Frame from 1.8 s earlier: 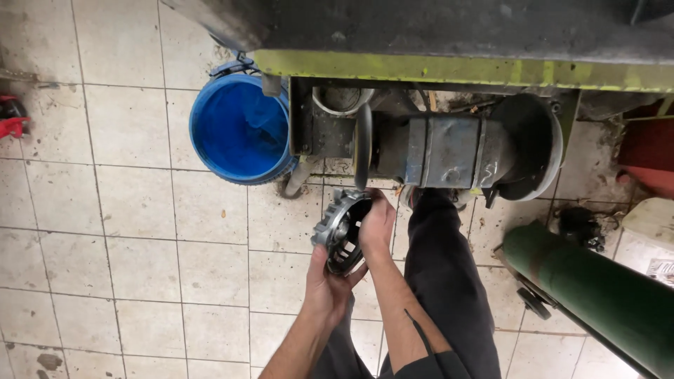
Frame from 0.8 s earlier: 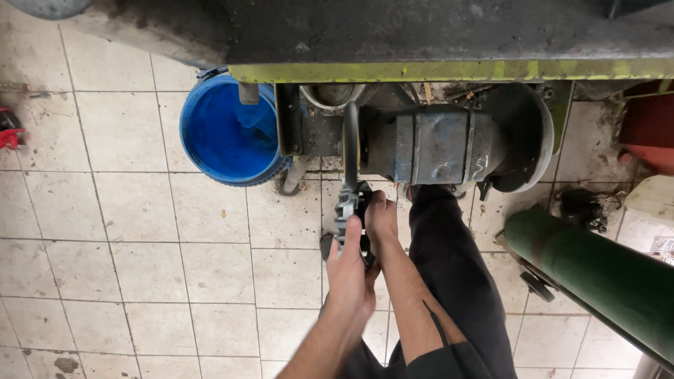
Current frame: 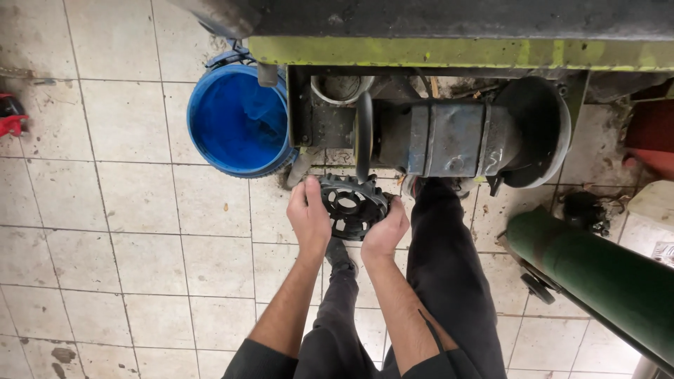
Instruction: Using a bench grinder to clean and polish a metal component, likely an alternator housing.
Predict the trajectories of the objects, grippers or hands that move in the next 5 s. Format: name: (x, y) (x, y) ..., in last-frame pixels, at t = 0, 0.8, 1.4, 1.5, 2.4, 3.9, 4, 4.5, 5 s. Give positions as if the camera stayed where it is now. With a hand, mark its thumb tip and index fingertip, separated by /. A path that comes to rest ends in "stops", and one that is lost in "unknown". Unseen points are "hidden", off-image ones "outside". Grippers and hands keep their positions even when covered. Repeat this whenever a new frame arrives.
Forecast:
round metal alternator housing: (350, 207) (349, 205) (348, 237) (353, 230) (363, 207) (363, 204) (362, 205) (357, 196) (352, 199)
left hand: (310, 180)/(320, 188) (312, 173)/(321, 191) (321, 231)/(318, 195) (356, 260)/(345, 205) (379, 206)/(355, 194) (354, 190)/(339, 177) (354, 186)/(339, 176) (342, 195)/(330, 177) (336, 185)/(326, 176)
right hand: (396, 200)/(383, 199) (391, 201)/(377, 194) (389, 190)/(374, 190) (381, 179)/(359, 183) (390, 184)/(364, 196) (405, 188)/(389, 182) (404, 185)/(386, 181) (388, 191)/(380, 192) (384, 181)/(376, 184)

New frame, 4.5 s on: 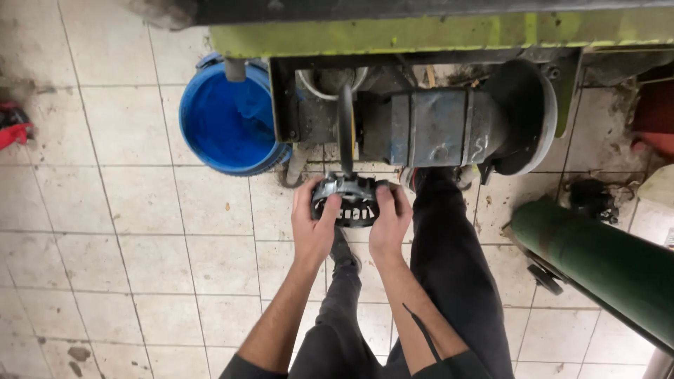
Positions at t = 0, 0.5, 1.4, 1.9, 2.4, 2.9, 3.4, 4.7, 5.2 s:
round metal alternator housing: (350, 201) (345, 205) (337, 207) (333, 217) (343, 209) (341, 207) (344, 216) (345, 228) (339, 225)
left hand: (334, 201)/(323, 183) (329, 191)/(320, 182) (307, 199)/(309, 190) (301, 213)/(303, 201) (303, 211)/(325, 196) (306, 213)/(333, 195) (301, 229)/(319, 212) (314, 231)/(310, 201) (294, 232)/(299, 187)
right hand: (381, 195)/(374, 196) (377, 186)/(370, 189) (380, 188)/(359, 191) (386, 189)/(363, 193) (390, 193)/(375, 211) (383, 187)/(373, 204) (388, 181)/(380, 198) (403, 217)/(392, 188) (389, 204)/(365, 187)

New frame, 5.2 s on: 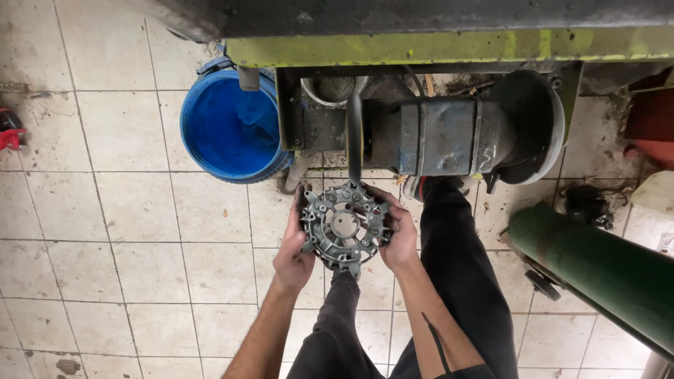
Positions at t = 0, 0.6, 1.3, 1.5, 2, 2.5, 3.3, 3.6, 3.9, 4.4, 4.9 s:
round metal alternator housing: (344, 225) (342, 225) (349, 220) (352, 220) (349, 216) (347, 214) (345, 212) (345, 212) (346, 213) (347, 216) (368, 209)
left hand: (301, 234)/(304, 187) (297, 206)/(316, 199) (312, 193)/(322, 186) (330, 186)/(333, 188) (327, 178)/(330, 177) (326, 174)/(331, 177) (321, 168)/(313, 166) (322, 169)/(313, 167) (322, 173)/(313, 169) (315, 187)/(324, 184) (330, 183)/(347, 193)
right hand: (394, 205)/(369, 187) (390, 199)/(368, 188) (385, 194)/(370, 194) (383, 201)/(369, 195) (379, 198)/(363, 193) (378, 197)/(363, 195) (380, 195)/(367, 189) (380, 194)/(367, 190) (380, 192)/(366, 191) (387, 193)/(376, 194) (414, 189)/(406, 186)

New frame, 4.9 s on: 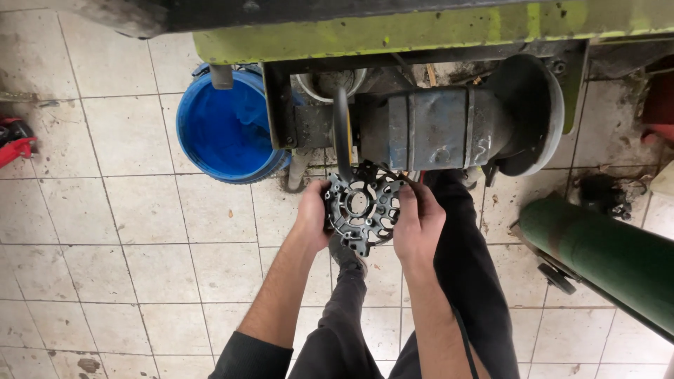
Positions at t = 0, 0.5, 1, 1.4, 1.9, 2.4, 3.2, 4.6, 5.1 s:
round metal alternator housing: (363, 207) (358, 205) (359, 204) (360, 203) (361, 200) (363, 201) (344, 224) (344, 215) (347, 219)
left hand: (325, 182)/(343, 191) (320, 177)/(341, 184) (316, 181)/(336, 187) (317, 183)/(336, 186) (317, 187)/(338, 189) (319, 190)/(336, 189) (326, 215)/(323, 190) (333, 211)/(324, 188) (333, 212)/(324, 191)
right hand: (408, 186)/(401, 183) (403, 183)/(396, 181) (405, 180)/(398, 179) (407, 176)/(396, 172) (410, 176)/(386, 171) (404, 173)/(382, 171) (354, 217)/(357, 191) (357, 203)/(359, 186) (358, 203)/(359, 188)

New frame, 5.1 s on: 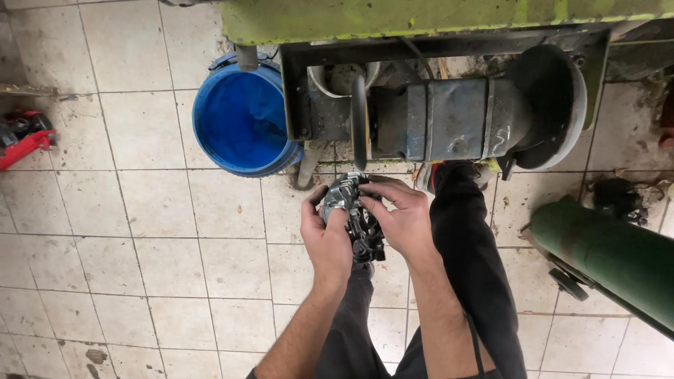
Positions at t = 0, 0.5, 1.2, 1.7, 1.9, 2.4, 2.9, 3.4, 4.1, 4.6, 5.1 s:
round metal alternator housing: (354, 217) (356, 201) (353, 196) (352, 196) (352, 196) (349, 199) (352, 215) (357, 225) (367, 213) (362, 207) (359, 205)
left hand: (340, 210)/(331, 190) (363, 208)/(352, 193) (360, 201)/(349, 182) (359, 202)/(348, 181) (357, 202)/(346, 182) (350, 209)/(342, 190) (344, 215)/(345, 204) (353, 237)/(353, 214) (376, 227)/(371, 209) (370, 211)/(361, 195) (364, 208)/(355, 193)
right hand: (364, 202)/(365, 187) (374, 189)/(374, 182) (374, 190)/(368, 185) (372, 188)/(368, 186) (373, 189)/(369, 186) (368, 192)/(369, 187) (367, 208)/(371, 184) (366, 208)/(363, 190) (381, 191)/(395, 168) (373, 180)/(375, 175) (369, 179)/(376, 172)

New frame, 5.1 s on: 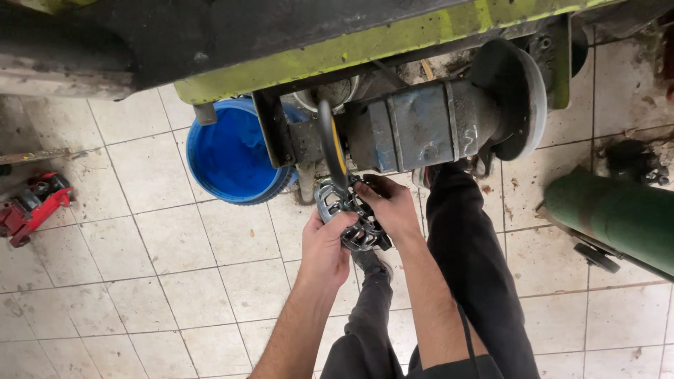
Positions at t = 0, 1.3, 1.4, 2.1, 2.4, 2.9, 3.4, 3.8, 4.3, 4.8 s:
left hand: (353, 216)/(343, 202) (352, 230)/(341, 209) (351, 231)/(340, 209) (356, 231)/(347, 215) (332, 241)/(340, 213) (317, 210)/(343, 200) (307, 200)/(330, 197) (310, 192)/(331, 187) (311, 192)/(329, 189) (307, 186)/(324, 193)
right hand: (358, 186)/(366, 178) (350, 196)/(352, 183) (349, 197)/(351, 187) (352, 198)/(352, 189) (387, 184)/(398, 173) (408, 178)/(388, 164) (404, 178)/(378, 166) (408, 178)/(383, 165) (406, 180)/(385, 165) (394, 171)/(370, 176)

